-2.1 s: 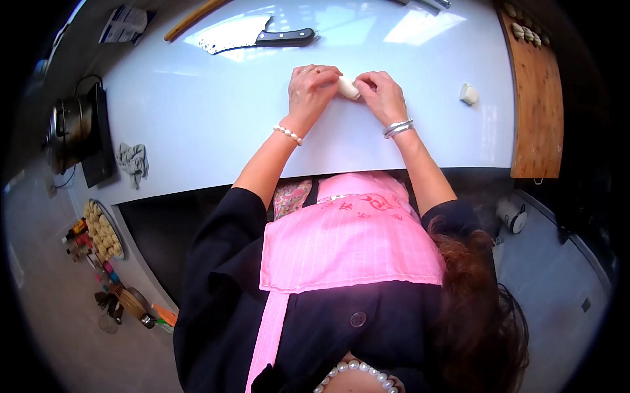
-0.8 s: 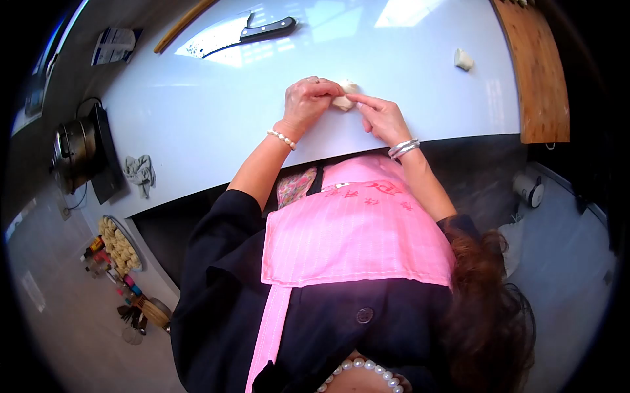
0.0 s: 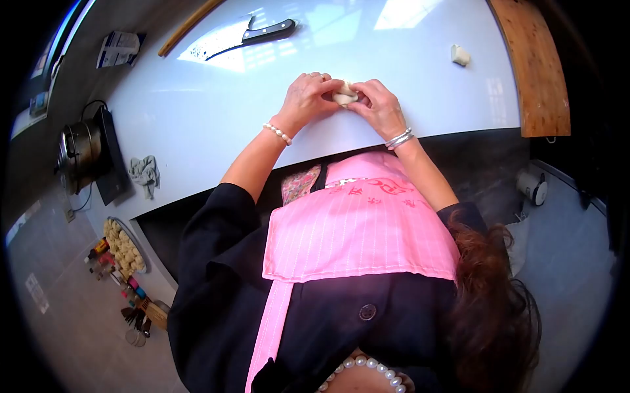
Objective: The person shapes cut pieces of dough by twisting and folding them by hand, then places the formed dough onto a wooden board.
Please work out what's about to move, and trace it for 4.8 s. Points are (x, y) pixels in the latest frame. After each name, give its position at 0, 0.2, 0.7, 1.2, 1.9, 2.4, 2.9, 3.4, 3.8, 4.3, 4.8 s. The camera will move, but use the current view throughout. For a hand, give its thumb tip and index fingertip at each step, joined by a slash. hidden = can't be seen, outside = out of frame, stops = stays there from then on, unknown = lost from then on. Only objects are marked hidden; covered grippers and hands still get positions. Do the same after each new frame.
piece of dough: (345, 94) (346, 95) (352, 75) (409, 54) (377, 18) outside (517, 19) outside (529, 3) stops
left hand: (339, 101)/(342, 88) (336, 98)/(338, 91) (339, 78)/(338, 75) (384, 62)/(384, 49) (370, 27)/(371, 19) outside (503, 26)/(506, 18) (428, 19)/(425, 11) (429, 39)/(429, 34) (454, 51)/(451, 45) (446, 44)/(444, 41)
right hand: (352, 105)/(353, 86) (351, 105)/(352, 90) (372, 79)/(369, 70) (434, 70)/(428, 51) (394, 28)/(400, 13) (504, 7)/outside (515, 20)/(515, 11) unknown

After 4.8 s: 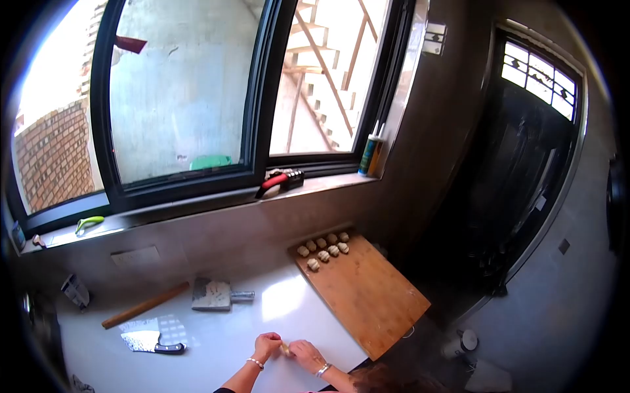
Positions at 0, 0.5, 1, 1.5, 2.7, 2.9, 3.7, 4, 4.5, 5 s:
piece of dough: (285, 349) (286, 354) (265, 344) (263, 341) (266, 347) (266, 347) (266, 347) (264, 346) (260, 342) (258, 340)
left hand: (280, 342)/(280, 340) (277, 341)/(278, 340) (248, 324)/(248, 322) (250, 318)/(251, 317) (269, 373)/(272, 371) (268, 373)/(271, 371) (276, 370)/(278, 369) (272, 368)/(276, 367) (266, 363)/(270, 362) (263, 357)/(267, 358)
right hand: (292, 357)/(291, 350) (295, 369)/(291, 358) (286, 361)/(279, 359) (276, 358)/(271, 351) (285, 365)/(281, 361) (285, 365)/(281, 362) (281, 361)/(281, 359) (279, 357)/(279, 356) (275, 356)/(274, 352) (273, 351)/(272, 348)

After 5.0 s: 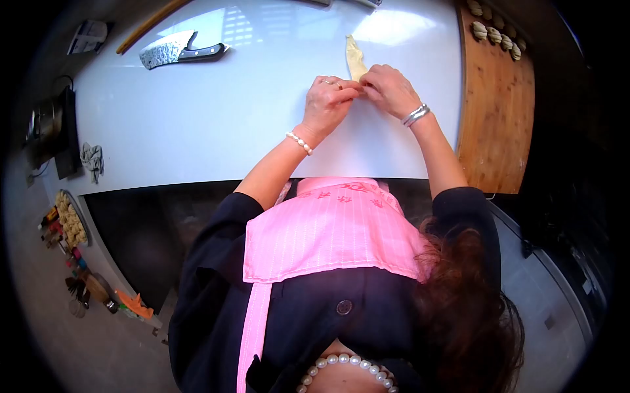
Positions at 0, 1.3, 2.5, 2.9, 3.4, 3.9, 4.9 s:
piece of dough: (355, 63) (349, 44) (353, 86) (352, 89) (346, 84) (344, 86) (348, 84)
left hand: (349, 93)/(353, 97) (338, 42)/(342, 43) (331, 81)/(343, 82) (334, 85)/(344, 88) (332, 85)/(343, 72) (333, 87)/(343, 78) (334, 80)/(335, 78)
right hand: (367, 89)/(368, 86) (362, 51)/(360, 43) (370, 100)/(364, 90) (366, 102)/(355, 93) (354, 101)/(363, 76) (348, 95)/(354, 82) (363, 95)/(363, 87)

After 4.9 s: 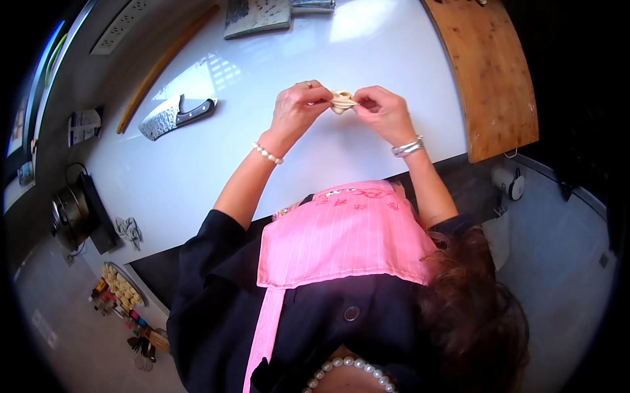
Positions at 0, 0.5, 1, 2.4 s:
piece of dough: (342, 101) (373, 124) (379, 109) (462, 13)
left hand: (327, 103)/(328, 100) (358, 126)/(364, 117) (375, 109)/(378, 111) (341, 103)/(339, 89)
right hand: (359, 107)/(357, 99) (389, 133)/(394, 123) (388, 117)/(395, 108) (457, 8)/(460, 3)

